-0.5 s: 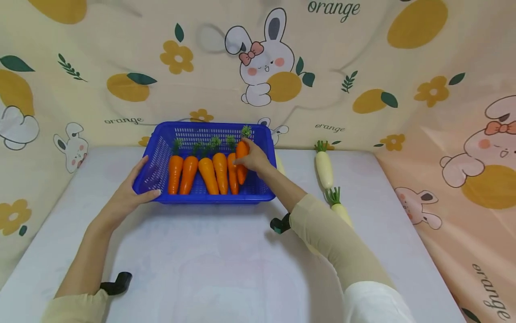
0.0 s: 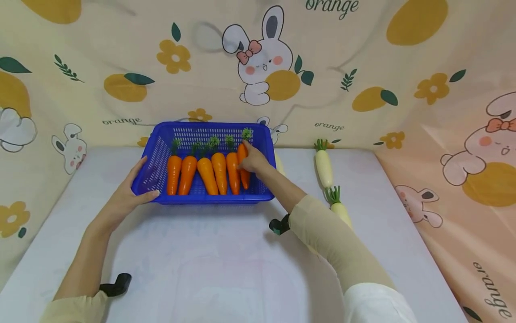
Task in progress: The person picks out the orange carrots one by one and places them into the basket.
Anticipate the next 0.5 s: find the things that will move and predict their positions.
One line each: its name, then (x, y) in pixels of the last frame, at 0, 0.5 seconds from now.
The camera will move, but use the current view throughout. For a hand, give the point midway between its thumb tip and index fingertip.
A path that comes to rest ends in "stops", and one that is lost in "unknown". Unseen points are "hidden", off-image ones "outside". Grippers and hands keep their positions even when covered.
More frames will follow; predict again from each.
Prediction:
right hand: (246, 153) (251, 142)

